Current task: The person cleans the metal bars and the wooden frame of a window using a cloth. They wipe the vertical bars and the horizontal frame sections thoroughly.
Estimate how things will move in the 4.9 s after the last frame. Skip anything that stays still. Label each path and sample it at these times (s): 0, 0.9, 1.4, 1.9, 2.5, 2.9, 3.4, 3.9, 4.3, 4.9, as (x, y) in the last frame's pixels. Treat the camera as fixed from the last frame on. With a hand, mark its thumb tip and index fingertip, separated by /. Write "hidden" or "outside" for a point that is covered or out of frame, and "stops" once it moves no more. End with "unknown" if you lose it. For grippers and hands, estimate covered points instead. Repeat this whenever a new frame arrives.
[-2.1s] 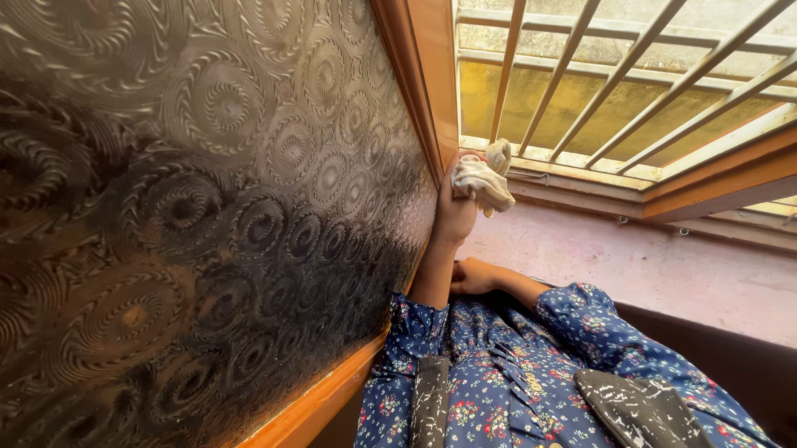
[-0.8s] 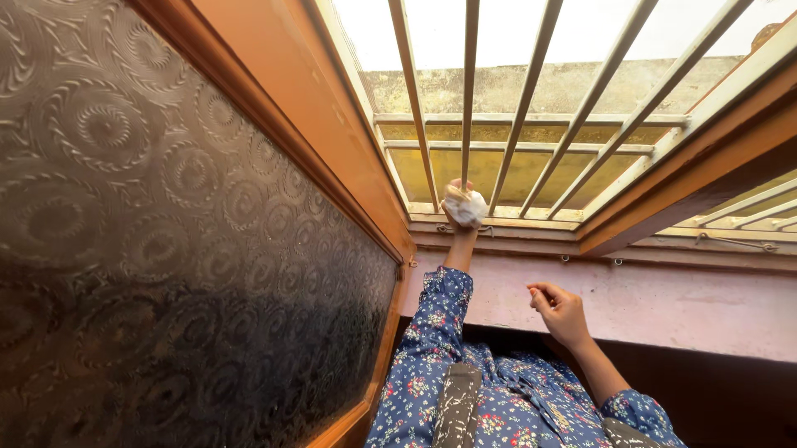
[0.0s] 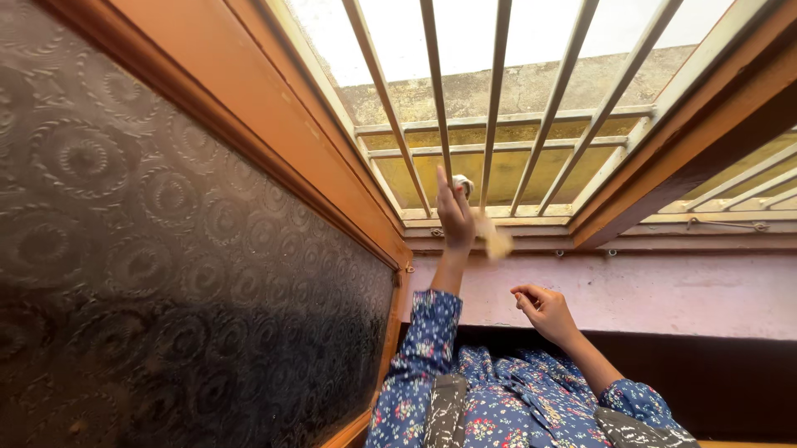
off-white cleaning cloth: (486, 228) (439, 257) (461, 225) (462, 239) (462, 247) (456, 251) (450, 215) (458, 246) (454, 235) (453, 230)
left hand: (460, 188)/(439, 170) (450, 251)/(394, 233) (416, 187)/(398, 178) (427, 194)/(413, 186) (440, 206)/(417, 190) (438, 210)/(426, 191) (439, 152)/(412, 118) (436, 191)/(416, 177) (419, 161)/(396, 155) (406, 140)/(395, 143)
right hand: (518, 296)/(513, 292) (494, 267)/(491, 262) (494, 245)/(490, 237) (490, 261)/(480, 265) (484, 263)/(475, 269) (482, 265)/(477, 272) (484, 255)/(473, 259) (488, 276)/(481, 282) (488, 266)/(481, 274) (491, 265)/(484, 270)

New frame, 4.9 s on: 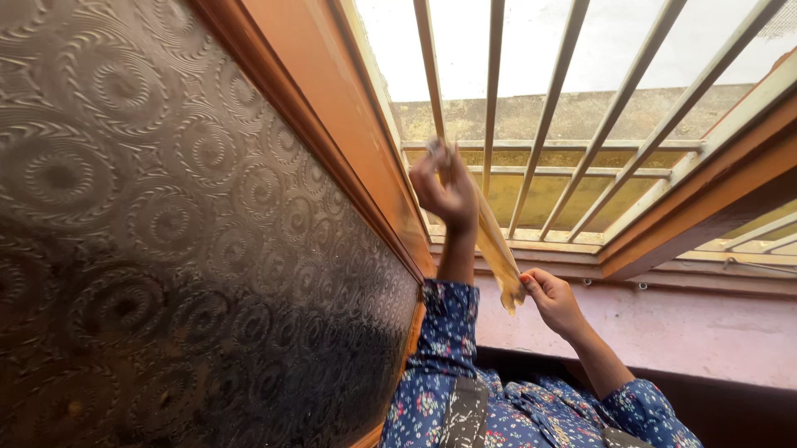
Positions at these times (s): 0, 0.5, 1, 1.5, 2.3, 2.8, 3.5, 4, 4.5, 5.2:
off-white cleaning cloth: (491, 239) (487, 248) (485, 259) (488, 257) (486, 274) (479, 254) (421, 180) (430, 218) (433, 209) (419, 195)
left hand: (455, 146)/(445, 148) (457, 174)/(445, 176) (459, 191)/(445, 185) (461, 187)/(443, 179) (457, 286)/(480, 277) (456, 286)/(452, 267) (445, 304)/(453, 295) (459, 306)/(465, 298) (438, 305)/(440, 292) (446, 291)/(421, 268)
right hand: (525, 278)/(516, 283) (521, 288)/(515, 294) (519, 292)/(513, 298) (522, 291)/(516, 298) (490, 297)/(488, 272) (482, 258)/(493, 244) (415, 203)/(407, 193) (429, 230)/(432, 220) (431, 225)/(425, 214) (426, 202)/(423, 191)

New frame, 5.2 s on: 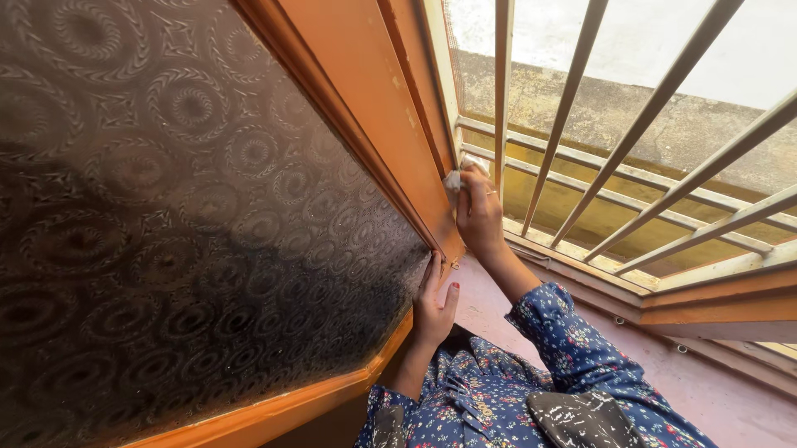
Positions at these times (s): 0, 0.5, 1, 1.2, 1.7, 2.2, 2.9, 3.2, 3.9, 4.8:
off-white cleaning cloth: (457, 178) (453, 177) (453, 174) (464, 178) (456, 195) (459, 162) (467, 151) (525, 231) (470, 254) (480, 331)
left hand: (453, 283)/(436, 252) (450, 282)/(435, 252) (450, 282)/(435, 253) (446, 279)/(435, 250) (443, 278)/(437, 255) (444, 280)/(436, 255) (453, 291)/(436, 259) (454, 306)/(439, 278) (464, 319)/(453, 288) (477, 317)/(476, 303)
right hand: (463, 188)/(462, 176) (452, 188)/(452, 180) (460, 191)/(453, 186) (460, 206)/(457, 201) (463, 207)/(456, 198) (463, 192)/(461, 187) (454, 178)/(464, 143) (474, 201)/(481, 193) (480, 256)/(481, 239) (496, 329)/(495, 328)

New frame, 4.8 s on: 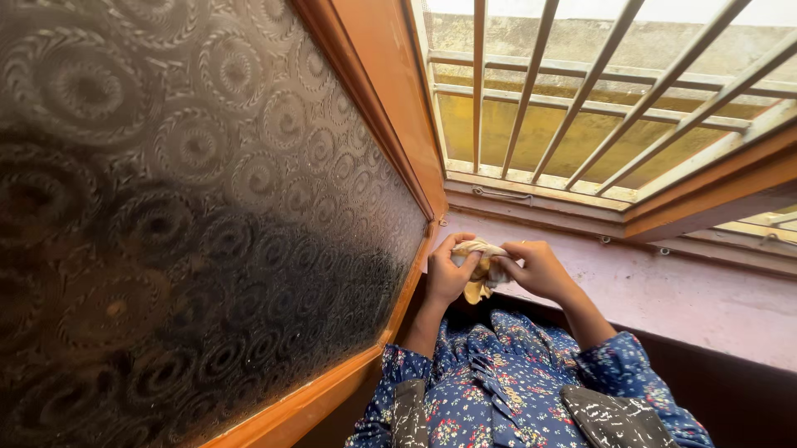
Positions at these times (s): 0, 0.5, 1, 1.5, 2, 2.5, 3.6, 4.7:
off-white cleaning cloth: (482, 265) (475, 218) (472, 231) (475, 237) (473, 245) (484, 238) (440, 196) (474, 248)
left hand: (477, 251)/(473, 238) (470, 241)/(485, 236) (465, 218)/(474, 219) (464, 213)/(479, 216) (462, 225)/(476, 231) (481, 219)/(489, 215) (413, 221)/(435, 197) (455, 228)/(478, 227)
right hand: (498, 260)/(497, 260) (469, 213)/(471, 184) (460, 176)/(458, 154) (454, 178)/(455, 168) (457, 182)/(462, 168) (462, 187)/(460, 180) (439, 153)/(436, 153) (457, 191)/(464, 186)

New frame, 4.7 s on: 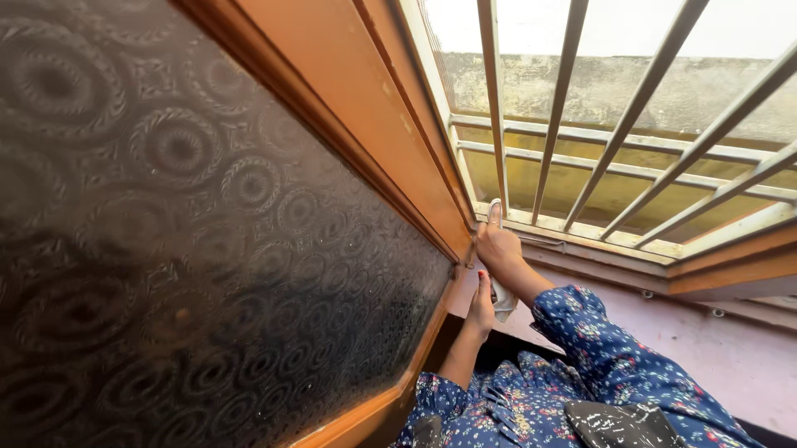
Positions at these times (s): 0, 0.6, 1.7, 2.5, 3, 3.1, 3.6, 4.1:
off-white cleaning cloth: (501, 294) (511, 284) (511, 283) (531, 293) (540, 301) (550, 314) (532, 271) (534, 297)
left hand: (481, 273)/(505, 272) (492, 278)/(517, 295) (491, 270)/(518, 277) (517, 298)/(525, 287) (534, 297)/(543, 289) (542, 305)/(551, 296) (527, 282)/(533, 270) (533, 282)/(543, 279)
right hand: (484, 235)/(492, 230) (496, 233)/(504, 234) (506, 240)/(506, 227) (543, 252)/(545, 248) (539, 263)/(538, 253) (547, 276)/(542, 263) (525, 236)/(525, 233) (527, 253)/(538, 248)

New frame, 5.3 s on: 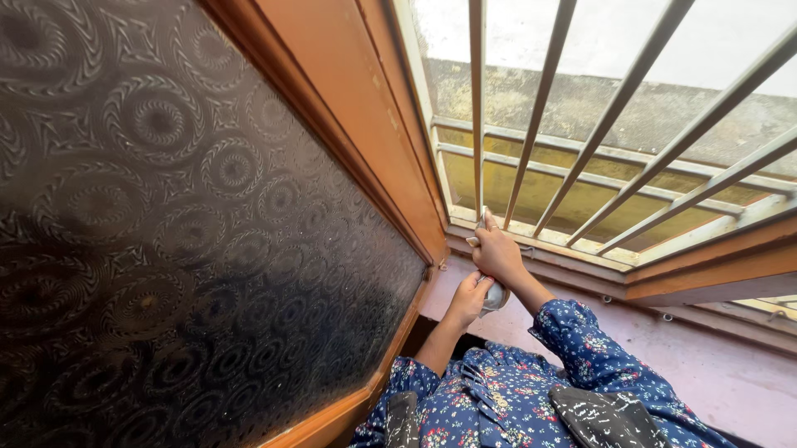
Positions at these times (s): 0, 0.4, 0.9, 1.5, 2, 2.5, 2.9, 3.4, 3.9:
off-white cleaning cloth: (493, 292) (498, 310) (472, 283) (507, 284) (532, 296) (530, 293) (561, 271) (580, 276) (551, 286)
left hand: (492, 277)/(500, 276) (496, 294)/(503, 293) (450, 293)/(457, 289) (502, 283)/(505, 269) (511, 276)/(514, 270) (532, 283)/(539, 261) (543, 326)/(542, 299) (476, 266)/(490, 257) (522, 274)/(534, 276)
right hand: (473, 243)/(479, 240) (479, 262)/(477, 256) (501, 262)/(507, 268) (543, 282)/(553, 255) (571, 286)/(560, 269) (534, 301)/(525, 289) (579, 283)/(570, 276) (634, 294)/(639, 285) (580, 271)/(581, 262)

